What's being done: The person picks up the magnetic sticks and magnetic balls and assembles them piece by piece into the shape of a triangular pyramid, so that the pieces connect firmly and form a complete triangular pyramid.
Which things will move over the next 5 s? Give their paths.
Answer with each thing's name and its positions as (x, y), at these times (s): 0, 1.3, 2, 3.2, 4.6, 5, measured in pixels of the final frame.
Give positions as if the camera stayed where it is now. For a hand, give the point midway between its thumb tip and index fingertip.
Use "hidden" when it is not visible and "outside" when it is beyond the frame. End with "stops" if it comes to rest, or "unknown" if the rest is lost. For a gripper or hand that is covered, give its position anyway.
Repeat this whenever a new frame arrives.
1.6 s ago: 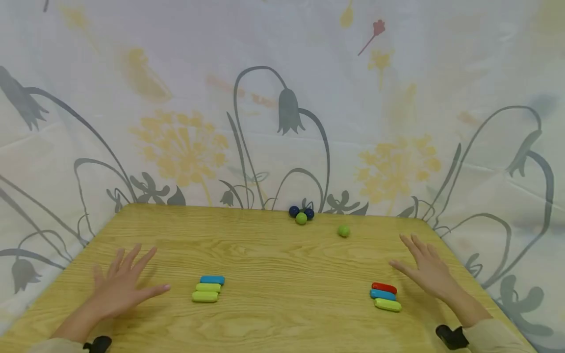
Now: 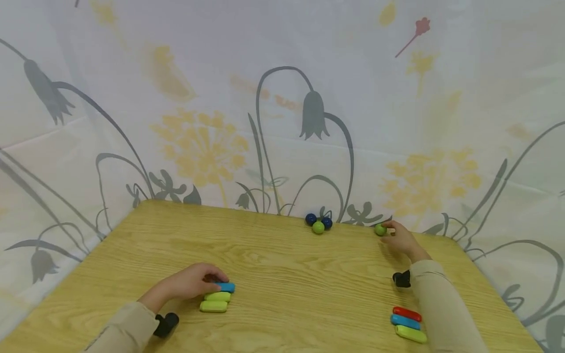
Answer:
blue magnetic stick: (223, 287) (239, 280) (262, 286) (287, 299) (286, 326) (286, 326)
green magnetic ball: (380, 229) (365, 260) (363, 284) (328, 308) (304, 314) (301, 314)
left hand: (229, 285) (243, 279) (266, 286) (291, 298) (302, 303) (300, 302)
right hand: (382, 231) (358, 252) (347, 271) (319, 293) (338, 297) (357, 297)

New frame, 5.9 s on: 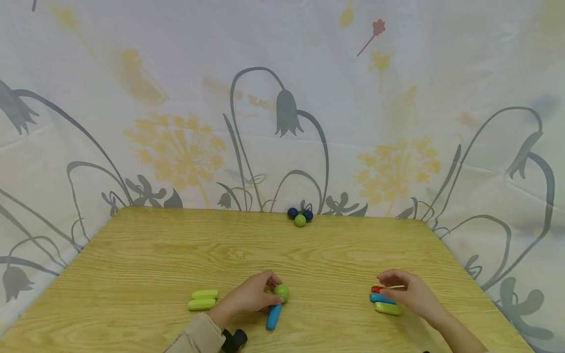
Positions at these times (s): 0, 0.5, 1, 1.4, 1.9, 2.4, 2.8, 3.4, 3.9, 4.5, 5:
blue magnetic stick: (274, 317) (274, 316) (274, 317) (274, 317) (274, 317) (274, 317) (275, 317) (274, 318) (274, 317) (280, 320) (290, 327)
green magnetic ball: (281, 292) (281, 293) (282, 293) (282, 293) (282, 293) (282, 294) (283, 293) (282, 293) (282, 293) (281, 295) (278, 304)
red magnetic stick: (379, 289) (379, 289) (383, 291) (382, 288) (371, 284) (351, 286) (338, 288) (321, 292) (307, 296) (299, 295) (292, 293)
left hand: (286, 292) (286, 292) (286, 292) (286, 292) (286, 292) (288, 292) (287, 293) (287, 292) (287, 292) (290, 296) (287, 311)
right hand: (379, 283) (387, 285) (388, 288) (387, 285) (375, 281) (356, 283) (343, 286) (327, 288) (313, 292) (306, 290) (308, 273)

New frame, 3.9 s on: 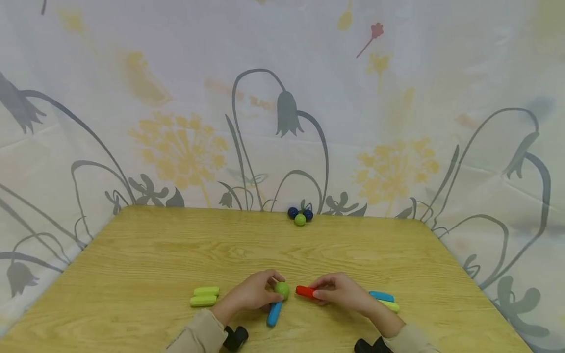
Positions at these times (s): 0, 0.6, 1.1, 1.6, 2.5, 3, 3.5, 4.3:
blue magnetic stick: (275, 314) (280, 317) (290, 323) stops
green magnetic ball: (282, 290) (281, 293) (278, 301) stops
red magnetic stick: (306, 291) (299, 292) (291, 289) (293, 291) stops
green magnetic ball: (300, 220) (300, 220) (300, 220) (300, 220) (302, 226) (307, 244) (309, 264) (311, 287)
left hand: (287, 290) (290, 293) (287, 308) stops
right hand: (313, 289) (305, 288) (307, 271) (308, 243) (305, 227) (306, 243) (308, 264) (310, 287)

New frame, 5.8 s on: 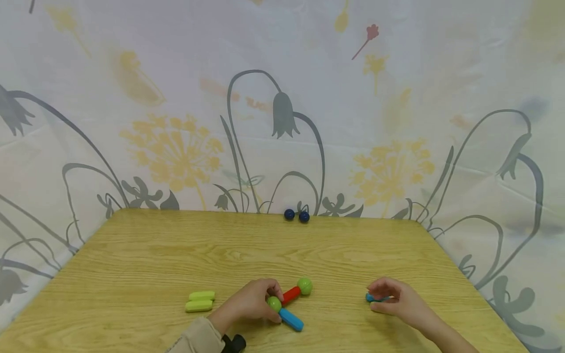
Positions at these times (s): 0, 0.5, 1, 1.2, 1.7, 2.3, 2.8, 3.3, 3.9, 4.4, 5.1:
green magnetic ball: (305, 286) (304, 287) (305, 286) (304, 286) (305, 286) (304, 286) (303, 285) (302, 285) (292, 281) stops
yellow-green magnetic stick: hidden (382, 307) (378, 312) (375, 313) (354, 308) (329, 304) (314, 301) (315, 301) (309, 292) stops
dark blue magnetic ball: (304, 217) (304, 217) (304, 217) (304, 217) (304, 217) (304, 217) (304, 217) (304, 217) (304, 217) (304, 217) (315, 246)
right hand: (370, 294) (384, 303) (382, 314) (376, 312) (354, 304) (329, 299) (316, 294) (320, 278) (314, 241) (307, 220) (311, 247)

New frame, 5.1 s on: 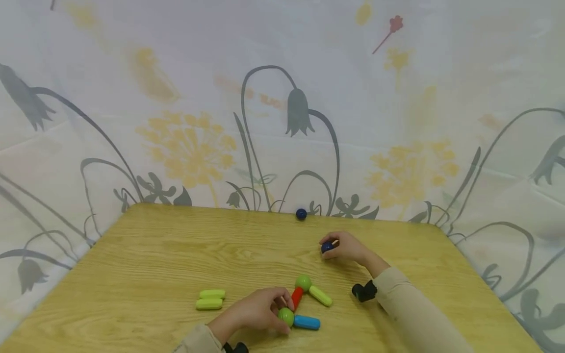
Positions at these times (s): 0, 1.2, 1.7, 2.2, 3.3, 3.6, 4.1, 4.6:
yellow-green magnetic stick: (320, 295) (321, 292) (320, 292) (320, 292) (317, 299) (311, 300) stops
dark blue magnetic ball: (328, 248) (337, 310) (331, 319) (331, 319) (330, 320) (324, 320) stops
blue magnetic stick: (397, 308) (397, 308) (397, 308) (397, 308) (396, 307) (395, 306) (390, 308) (368, 304)
left hand: (293, 319) (306, 317) (306, 317) (306, 317) (302, 317) (293, 315) (288, 315) (288, 315)
right hand: (323, 249) (335, 309) (334, 309) (324, 292) (364, 295) (386, 303) (388, 305) (365, 299)

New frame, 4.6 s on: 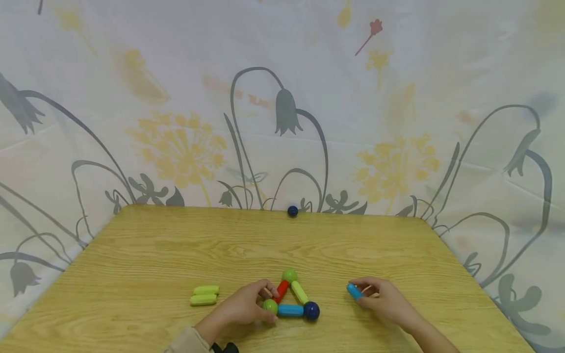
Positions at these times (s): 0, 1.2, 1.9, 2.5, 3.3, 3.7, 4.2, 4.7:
green magnetic ball: (270, 308) (270, 308) (269, 310) (273, 313) (278, 321) (279, 321) (283, 330) (285, 331)
red magnetic stick: (282, 290) (282, 290) (281, 292) (281, 293) (279, 298) (280, 300) (278, 303) (277, 306)
green magnetic ball: (290, 276) (289, 276) (289, 276) (288, 276) (280, 280) (280, 278) (274, 283) (271, 287)
dark blue magnetic ball: (311, 311) (311, 313) (312, 314) (314, 311) (314, 304) (314, 303) (313, 299) (312, 299)
blue magnetic stick: (355, 292) (305, 295) (305, 296) (308, 295) (308, 291) stops
yellow-green magnetic stick: (207, 290) (207, 290) (208, 290) (209, 289) (245, 272) (273, 290) (290, 307) (291, 309)
left hand: (280, 307) (280, 307) (234, 281) (214, 286) (250, 270) (278, 289) (293, 305) (261, 296)
right hand: (353, 290) (306, 296) (307, 301) (311, 299) (313, 295) (312, 295) stops

